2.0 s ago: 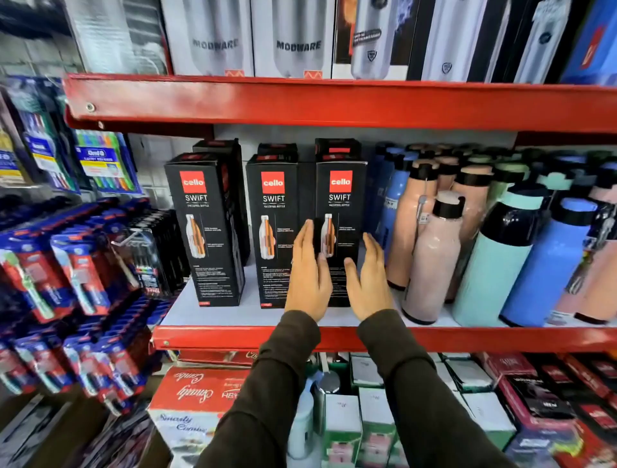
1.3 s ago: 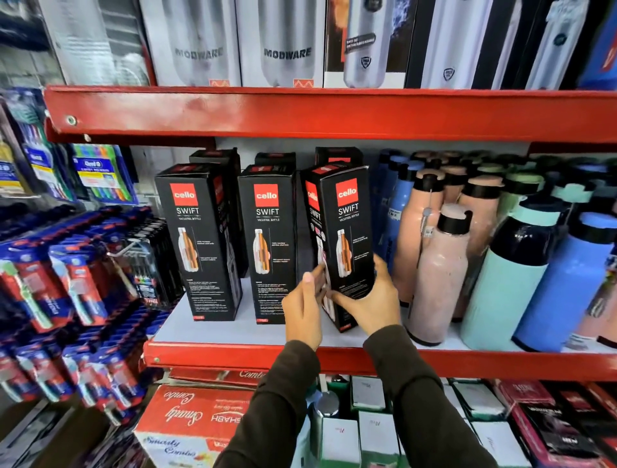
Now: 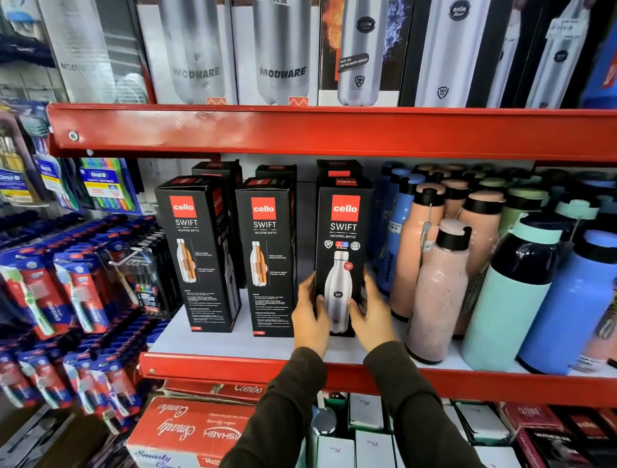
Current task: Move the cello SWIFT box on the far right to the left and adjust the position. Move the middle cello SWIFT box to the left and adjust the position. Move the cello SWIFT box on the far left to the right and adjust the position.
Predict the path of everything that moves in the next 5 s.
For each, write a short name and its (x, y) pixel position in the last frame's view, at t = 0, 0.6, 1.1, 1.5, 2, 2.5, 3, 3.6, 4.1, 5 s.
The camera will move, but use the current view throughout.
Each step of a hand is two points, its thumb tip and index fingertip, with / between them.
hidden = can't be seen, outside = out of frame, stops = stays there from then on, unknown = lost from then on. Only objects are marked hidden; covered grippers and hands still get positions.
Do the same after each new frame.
black cello SWIFT bottle box: (269, 258) (269, 258) (269, 258) (270, 250) (281, 244) (269, 251) (271, 256) stops
left hand: (320, 297)/(317, 273) (315, 302)/(304, 276) (249, 287)/(240, 271) (228, 290)/(248, 277) (232, 288)/(233, 266) (243, 297)/(244, 275) (248, 305)/(248, 279) (179, 286)/(172, 266) (162, 285)/(183, 277) (164, 281)/(171, 269)
right hand: (351, 303)/(359, 262) (355, 304)/(365, 279) (285, 309)/(295, 278) (256, 315)/(286, 275) (257, 303)/(296, 264) (280, 303)/(289, 267) (285, 304)/(292, 274) (223, 297)/(226, 268) (197, 315)/(219, 273) (193, 297)/(214, 258)

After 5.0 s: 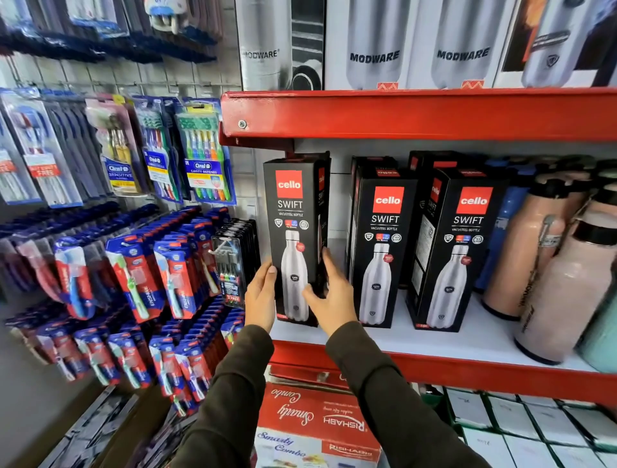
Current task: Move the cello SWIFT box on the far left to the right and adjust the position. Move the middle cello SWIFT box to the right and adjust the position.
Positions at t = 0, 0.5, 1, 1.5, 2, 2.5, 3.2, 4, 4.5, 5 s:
black cello SWIFT bottle box: (456, 251) (456, 251) (456, 251) (456, 251) (456, 251) (456, 251) (456, 251) (456, 251) (451, 251) (459, 264)
black cello SWIFT bottle box: (381, 249) (381, 249) (381, 249) (381, 249) (381, 249) (379, 246) (383, 262) stops
black cello SWIFT bottle box: (296, 242) (302, 245) (300, 251) (299, 259) stops
left hand: (273, 270)/(274, 258) (282, 276)/(284, 262) (280, 286)/(284, 277) (276, 301)/(273, 289) (337, 298)/(342, 275) (357, 271)/(352, 265) (359, 294)/(354, 284) (439, 322)/(437, 295) (435, 284)/(422, 278) (441, 303)/(431, 296)
right hand: (307, 286)/(324, 248) (320, 289)/(327, 261) (321, 292)/(325, 277) (322, 309)/(327, 290) (399, 290)/(410, 273) (393, 284)/(398, 275) (405, 313)/(402, 298) (477, 308)/(484, 292) (472, 291)/(465, 285) (486, 312)/(476, 303)

